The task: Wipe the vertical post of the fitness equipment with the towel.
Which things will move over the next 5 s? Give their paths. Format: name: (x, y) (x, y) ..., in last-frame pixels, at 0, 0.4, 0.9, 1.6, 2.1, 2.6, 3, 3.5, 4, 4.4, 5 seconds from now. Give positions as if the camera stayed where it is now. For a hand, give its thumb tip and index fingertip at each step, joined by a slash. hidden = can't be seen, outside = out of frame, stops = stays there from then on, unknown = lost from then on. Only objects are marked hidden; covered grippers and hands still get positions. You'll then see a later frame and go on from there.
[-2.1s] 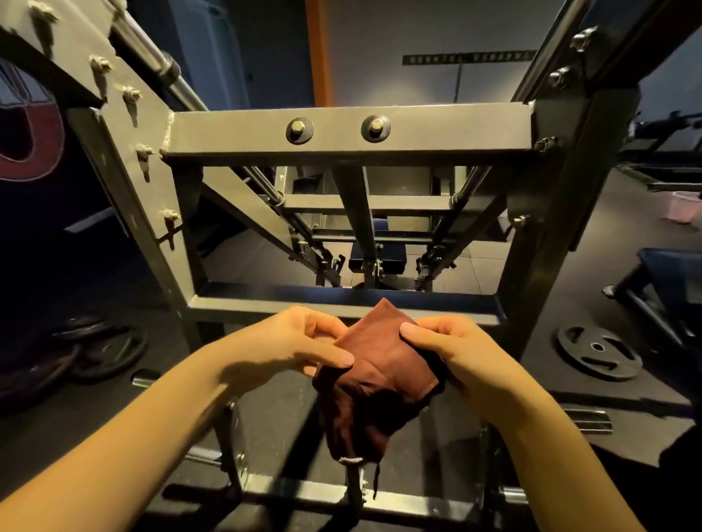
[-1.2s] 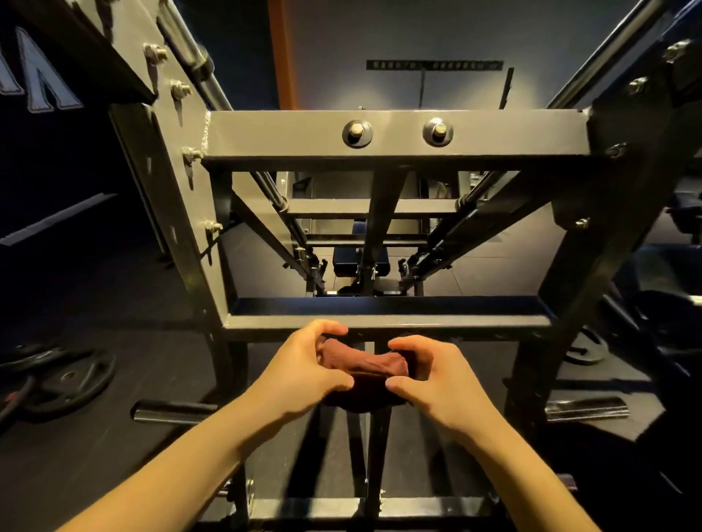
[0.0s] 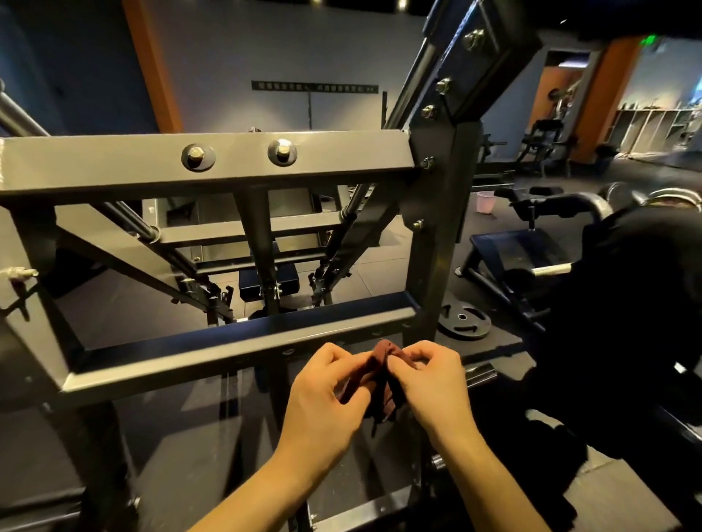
reddish-brown towel: (378, 381) (430, 361) (430, 366) (432, 369) (412, 338) (391, 265) (399, 269) (425, 294) (429, 315) (441, 332) (384, 344)
left hand: (368, 381)/(379, 350) (421, 362)/(430, 328) (423, 367)/(417, 338) (428, 361)/(429, 353) (414, 328)/(396, 318) (397, 256)/(387, 247) (401, 263)/(402, 268) (431, 292)/(428, 283) (420, 305)/(408, 297) (362, 320)/(344, 303) (357, 327)/(349, 299)
right hand: (388, 356)/(390, 361) (442, 343)/(432, 351) (447, 358)/(443, 353) (437, 364)/(433, 353) (423, 336)/(425, 330) (438, 288)/(438, 287) (438, 289)/(434, 282) (450, 289)/(438, 281) (441, 316)/(446, 310) (436, 320)/(435, 321) (389, 337)/(388, 325)

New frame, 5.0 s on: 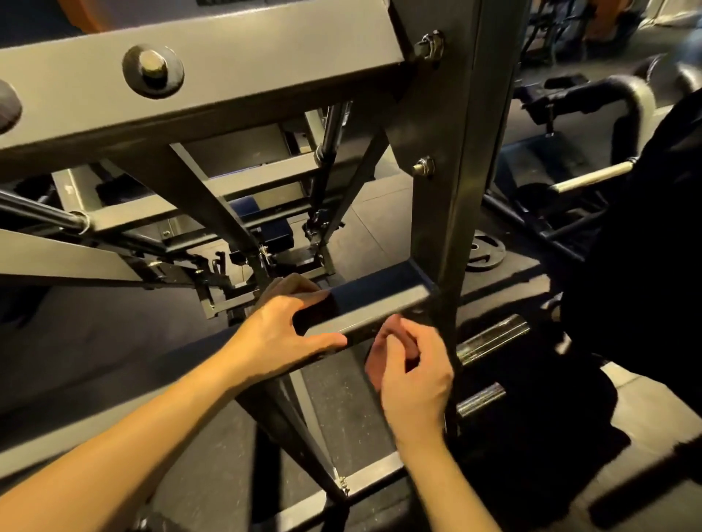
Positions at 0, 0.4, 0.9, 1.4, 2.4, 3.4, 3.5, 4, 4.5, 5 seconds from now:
reddish-brown towel: (388, 349) (454, 314) (426, 328) (376, 352) (346, 366) (263, 407) (321, 375) (325, 376) (258, 399) (205, 425)
left hand: (345, 333)/(333, 288) (344, 327)/(330, 286) (344, 331)/(328, 290) (341, 335)/(330, 294) (256, 358)/(257, 318) (254, 358)/(259, 306) (254, 359)/(261, 307) (236, 349)/(232, 323) (141, 404)/(147, 365) (130, 405)/(149, 354)
right hand: (394, 336)/(391, 322) (443, 300)/(456, 287) (425, 315)/(430, 306) (379, 338)/(376, 328) (348, 350)/(348, 344) (270, 397)/(262, 390) (330, 367)/(321, 358) (328, 366)/(327, 355) (257, 395)/(253, 389) (218, 410)/(211, 404)

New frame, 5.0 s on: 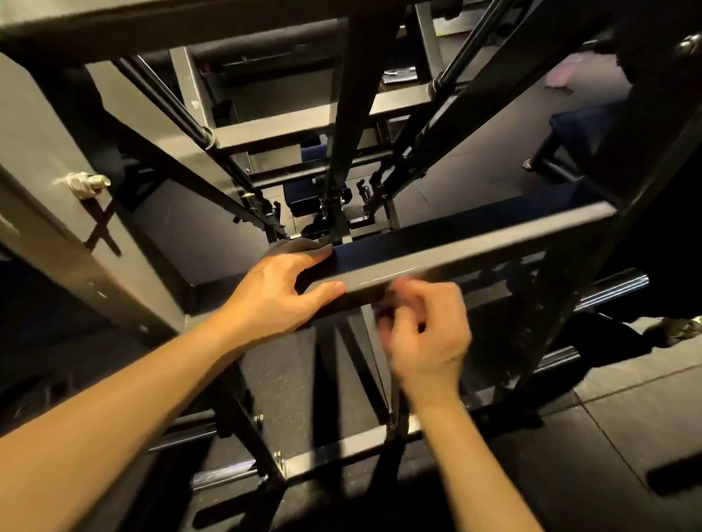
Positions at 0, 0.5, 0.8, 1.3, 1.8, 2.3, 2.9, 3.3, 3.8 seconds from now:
reddish-brown towel: (399, 309) (374, 317) (329, 326) (283, 342) (350, 320) (316, 367) (182, 392) outside outside
left hand: (344, 278)/(330, 245) (330, 263)/(330, 243) (317, 274)/(325, 253) (236, 355)/(237, 307) (244, 352)/(238, 308) (273, 398)/(262, 376) (162, 381)/(160, 380) outside outside
right hand: (410, 297)/(407, 290) (380, 305)/(372, 295) (334, 319)/(329, 313) (288, 329)/(287, 325) (358, 310)/(354, 309) (310, 341)/(319, 308) (214, 351)/(174, 353) (89, 213)/(29, 121) (113, 208)/(27, 136)

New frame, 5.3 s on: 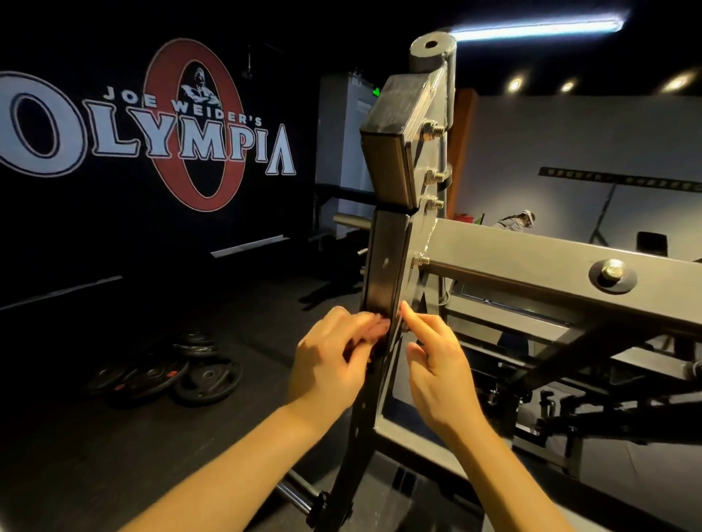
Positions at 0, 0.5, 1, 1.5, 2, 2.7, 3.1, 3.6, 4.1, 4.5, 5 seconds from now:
reddish-brown towel: (367, 335) (354, 363) (355, 404) (356, 439) (355, 454) (326, 456) (355, 475) (328, 501) (330, 517) (331, 484) outside
left hand: (370, 334)/(376, 313) (354, 358)/(361, 346) (360, 403)/(360, 389) (363, 437)/(362, 424) (360, 450)/(360, 447) (324, 438)/(314, 435) (359, 463)/(355, 462) (328, 502)/(326, 487) (324, 519)/(323, 518) (346, 490)/(339, 471) outside
right hand: (411, 343)/(403, 298) (409, 346)/(404, 297) (408, 398)/(403, 346) (392, 429)/(416, 393) (393, 428)/(415, 397) (392, 430)/(414, 407) (400, 467)/(401, 436) (371, 511)/(365, 511) (364, 482)/(369, 454) (375, 474)/(378, 459) outside

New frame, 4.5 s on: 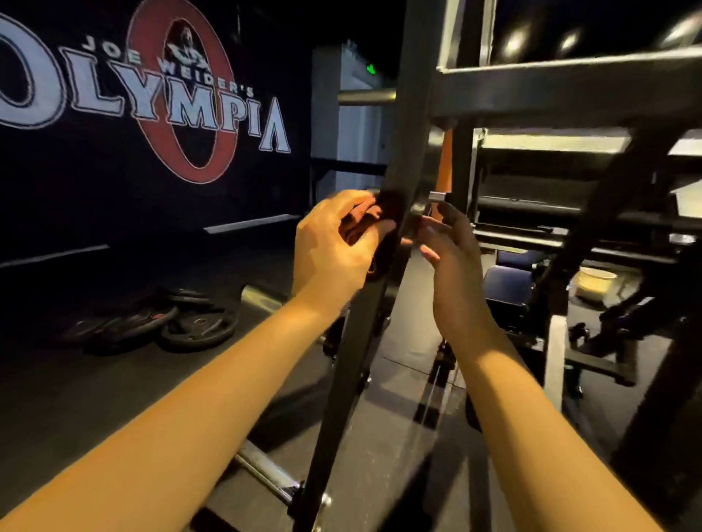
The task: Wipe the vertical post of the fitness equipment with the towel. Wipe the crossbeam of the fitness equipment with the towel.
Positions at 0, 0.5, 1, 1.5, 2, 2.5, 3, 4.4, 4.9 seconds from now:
reddish-brown towel: (364, 223) (313, 434) (382, 333) (444, 193) (430, 208) (433, 211) (437, 201) (364, 415) (362, 419)
left hand: (389, 225)/(376, 202) (327, 424)/(331, 416) (383, 345)/(385, 316) (377, 312)/(361, 269) (372, 307)/(366, 268) (369, 312)/(365, 277) (371, 311)/(365, 272) (346, 402)/(330, 357) (330, 449)/(324, 410)
right hand: (427, 228)/(431, 206) (388, 381)/(384, 374) (395, 337)/(394, 328) (433, 199)/(452, 179) (416, 224)/(416, 217) (424, 221)/(421, 211) (431, 202)/(431, 186) (362, 425)/(361, 418) (353, 431)/(353, 425)

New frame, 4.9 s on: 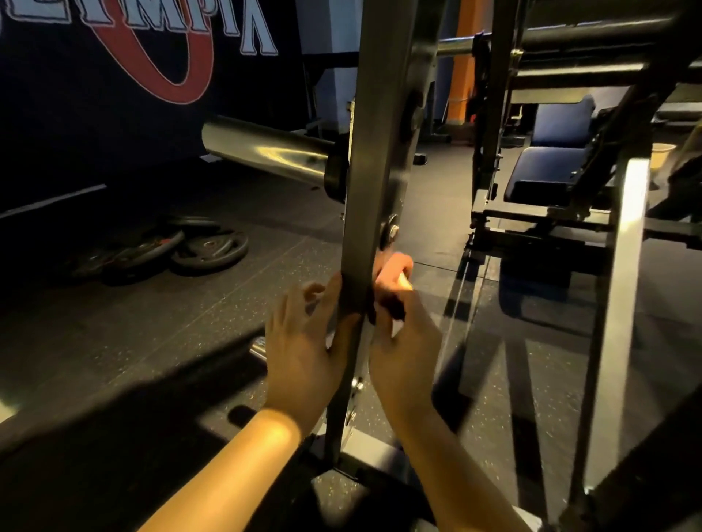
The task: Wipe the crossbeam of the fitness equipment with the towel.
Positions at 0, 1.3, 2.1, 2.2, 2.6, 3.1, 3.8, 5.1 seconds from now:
reddish-brown towel: (392, 283) (381, 333) (367, 384) (365, 394) (423, 433) (425, 462) (452, 477) (462, 500)
left hand: (352, 319)/(340, 276) (343, 358)/(334, 325) (349, 375)/(343, 362) (349, 381)/(345, 367) (364, 444)/(359, 431) (365, 477)/(357, 447) (375, 471)/(359, 454) (424, 487)/(405, 454)
right hand: (381, 298)/(380, 292) (378, 328)/(379, 327) (364, 386)/(364, 389) (364, 392)/(365, 393) (427, 437)/(426, 425) (410, 490)/(414, 460) (442, 499)/(445, 478) outside

